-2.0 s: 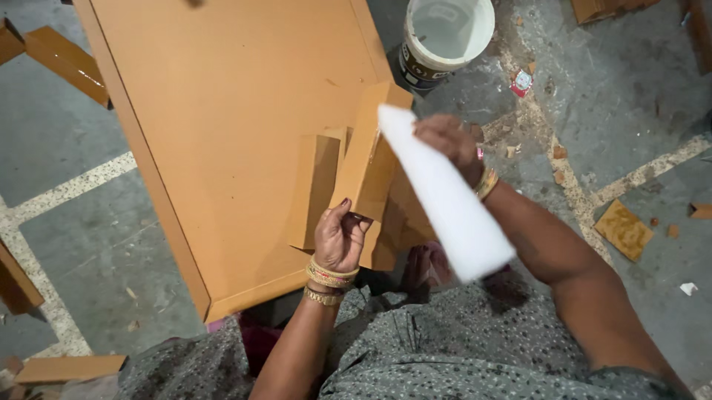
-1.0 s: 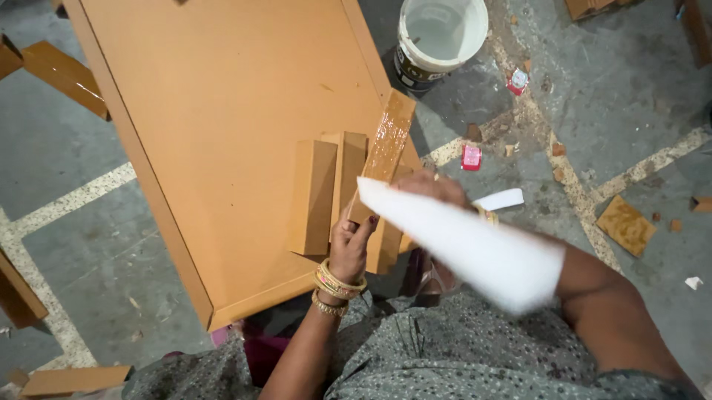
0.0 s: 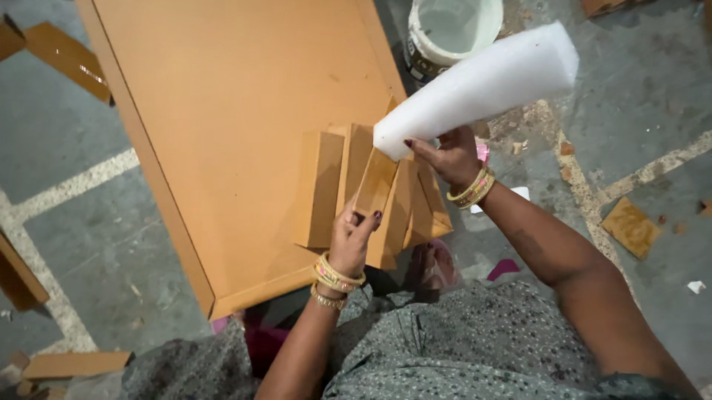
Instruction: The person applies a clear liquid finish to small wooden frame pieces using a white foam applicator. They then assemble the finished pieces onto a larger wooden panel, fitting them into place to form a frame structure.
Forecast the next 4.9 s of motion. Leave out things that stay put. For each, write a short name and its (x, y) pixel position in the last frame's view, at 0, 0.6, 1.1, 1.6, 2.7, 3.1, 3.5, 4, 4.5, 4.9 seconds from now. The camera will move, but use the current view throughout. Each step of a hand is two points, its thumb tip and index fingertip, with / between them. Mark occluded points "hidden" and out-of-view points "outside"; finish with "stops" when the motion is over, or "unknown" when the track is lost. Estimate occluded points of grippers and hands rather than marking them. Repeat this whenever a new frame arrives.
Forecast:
white foam applicator strip: (476, 89) (473, 135) (485, 108) (470, 181) (440, 118) (478, 75) (473, 82) (463, 102) (462, 121) (467, 180)
angled wooden frame piece: (379, 164) (374, 153) (362, 157) (371, 155) (365, 164) (365, 158) (366, 154) (358, 159) (354, 160) (361, 149)
left hand: (379, 213)/(378, 195) (383, 223)/(372, 192) (374, 216)/(364, 203) (368, 217)/(361, 196) (361, 215)/(355, 199) (348, 216)/(343, 193) (347, 213)/(344, 196) (348, 207)/(341, 197) (327, 191)/(333, 203) (325, 193)/(335, 198)
right hand: (412, 144)/(418, 126) (397, 191)/(401, 168) (411, 173)/(412, 157) (392, 205)/(376, 184) (409, 125)/(404, 121) (423, 107)/(428, 95) (421, 106)/(427, 95) (410, 129)/(415, 119) (401, 158)/(403, 146) (390, 207)/(390, 190)

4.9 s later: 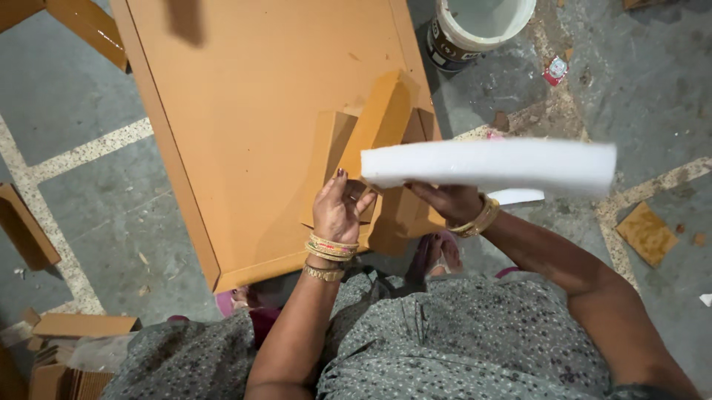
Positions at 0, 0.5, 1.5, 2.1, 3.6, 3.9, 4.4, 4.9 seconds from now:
white foam applicator strip: (489, 164) (468, 203) (485, 236) (568, 88) (595, 44) (582, 49) (522, 69) (468, 178)
angled wooden frame piece: (380, 127) (385, 126) (398, 121) (419, 140) (429, 142) (425, 147) (400, 155) (369, 135)
left hand: (341, 170)/(350, 175) (349, 173)/(356, 182) (354, 183)/(365, 183) (365, 188)/(373, 193) (376, 191)/(384, 188) (375, 192)/(381, 183) (367, 184)/(375, 182) (333, 179)/(343, 184)
right hand: (407, 188)/(407, 170) (409, 168)/(413, 153) (421, 200)/(430, 179) (485, 92)/(495, 82) (490, 74)/(501, 61) (479, 74)/(487, 63) (441, 121)/(445, 107) (393, 203)/(387, 178)

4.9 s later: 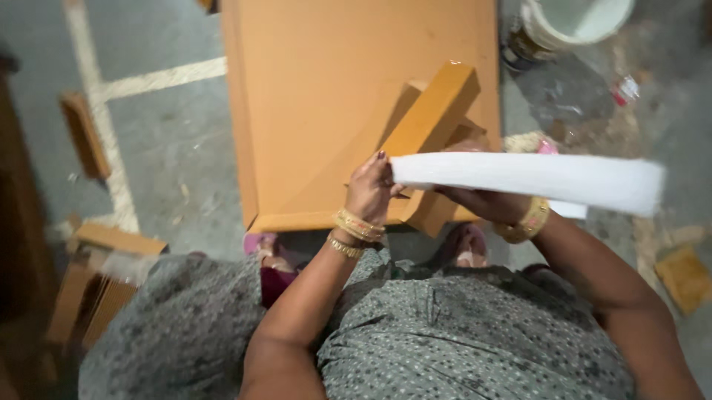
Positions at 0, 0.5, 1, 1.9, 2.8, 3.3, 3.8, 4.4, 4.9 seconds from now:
white foam applicator strip: (527, 178) (555, 94) (601, 83) (635, 93) (485, 217) (598, 185) (662, 119) (556, 242) (598, 198)
angled wooden frame piece: (432, 113) (205, 113) (215, 151) stops
angled wooden frame piece: (399, 113) (399, 113) (399, 113) (410, 108) (501, 115) (529, 116) (543, 126) (537, 105) (545, 109)
left hand: (380, 153)/(389, 161) (195, 164)/(208, 158) (231, 152)/(227, 150) (362, 149)/(363, 148) (426, 166)/(428, 160) (432, 167)/(436, 168) (443, 170)/(451, 166) (431, 161)/(442, 158) (445, 160)/(451, 164)
right hand: (439, 188)/(440, 161) (520, 116)/(542, 96) (553, 102)/(574, 87) (548, 120)/(553, 102) (496, 170)/(505, 164) (527, 154)/(537, 131) (558, 117)/(566, 106) (505, 188)/(479, 178) (579, 139)/(573, 124)

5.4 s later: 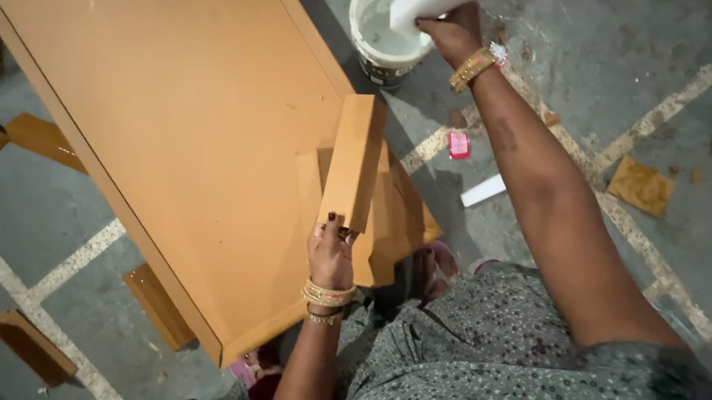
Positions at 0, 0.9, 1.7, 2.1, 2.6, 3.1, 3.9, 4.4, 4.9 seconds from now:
white foam applicator strip: (421, 9) (423, 10) (445, 22) (433, 54) (516, 72) outside (416, 155) (436, 221) (450, 200)
angled wooden frame piece: (354, 163) (347, 152) (366, 173) (375, 196) (363, 182) (352, 182) (319, 191) (336, 172) (328, 179)
left hand: (332, 217)/(339, 216) (328, 203)/(337, 212) (345, 221)/(356, 217) (355, 213)/(367, 216) (343, 228)/(360, 227) (335, 241)/(346, 254) (341, 248)/(330, 221) (350, 238)/(337, 211) (334, 240)/(320, 213)
right hand: (417, 23)/(421, 11) outside (419, 78)/(422, 47) (405, 180)/(414, 126) (409, 139)/(416, 115) (404, 82)/(413, 63) (337, 235)/(332, 205) (346, 251)/(322, 227) (376, 242)/(345, 218)

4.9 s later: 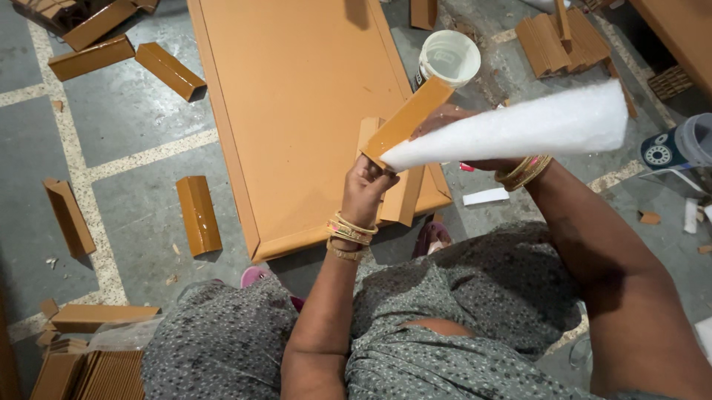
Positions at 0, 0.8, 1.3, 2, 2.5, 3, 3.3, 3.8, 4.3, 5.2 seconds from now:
white foam applicator strip: (507, 130) (479, 194) (497, 94) (501, 111) (462, 201) (537, 88) (539, 79) (553, 56) (527, 53) (521, 45)
angled wooden frame piece: (408, 122) (399, 115) (393, 101) (389, 103) (396, 101) (418, 116) (422, 121) (424, 118) (416, 130) (425, 136)
left hand: (394, 172)/(389, 149) (352, 159)/(359, 156) (357, 157)/(363, 155) (355, 160)/(363, 157) (358, 161)/(364, 160) (373, 162)/(384, 162) (379, 166)/(382, 169) (387, 165)/(395, 157) (391, 166)/(396, 157) (402, 173)/(405, 162)
right hand: (443, 158)/(426, 136) (420, 171)/(408, 145) (413, 151)/(413, 137) (436, 114)/(438, 99) (420, 152)/(417, 137) (479, 89)/(482, 74) (481, 81)/(487, 67) (492, 71)/(504, 60) (461, 97)/(461, 85) (459, 83)/(465, 73)

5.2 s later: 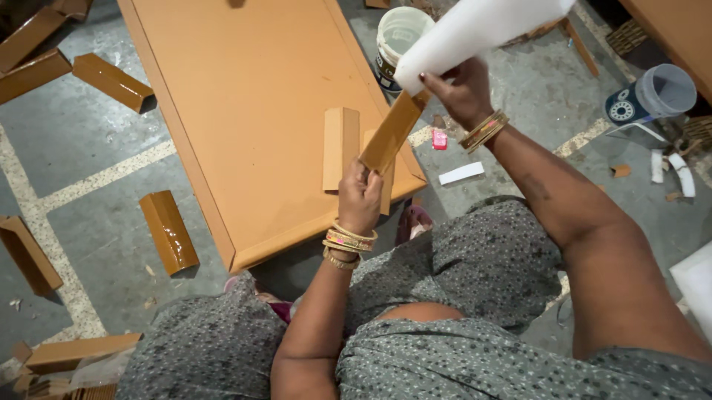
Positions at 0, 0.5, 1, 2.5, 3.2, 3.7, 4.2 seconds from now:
white foam applicator strip: (478, 29) (454, 90) (484, 80) (453, 180) (494, 77) (447, 148) (449, 67)
angled wooden frame piece: (394, 131) (376, 154) (380, 143) (379, 120) (366, 116) (359, 118) (347, 113)
left hand: (376, 172)/(378, 160) (374, 169)/(375, 155) (371, 166)/(379, 155) (326, 161)/(333, 166) (322, 164)/(325, 171) (319, 165)/(330, 174) (324, 168)/(333, 154)
right hand: (421, 75)/(426, 63) (378, 148)/(381, 136) (388, 131)/(390, 116) (392, 163)/(374, 155) (427, 93)/(430, 76) (383, 130)/(384, 114) (395, 96)/(398, 84)

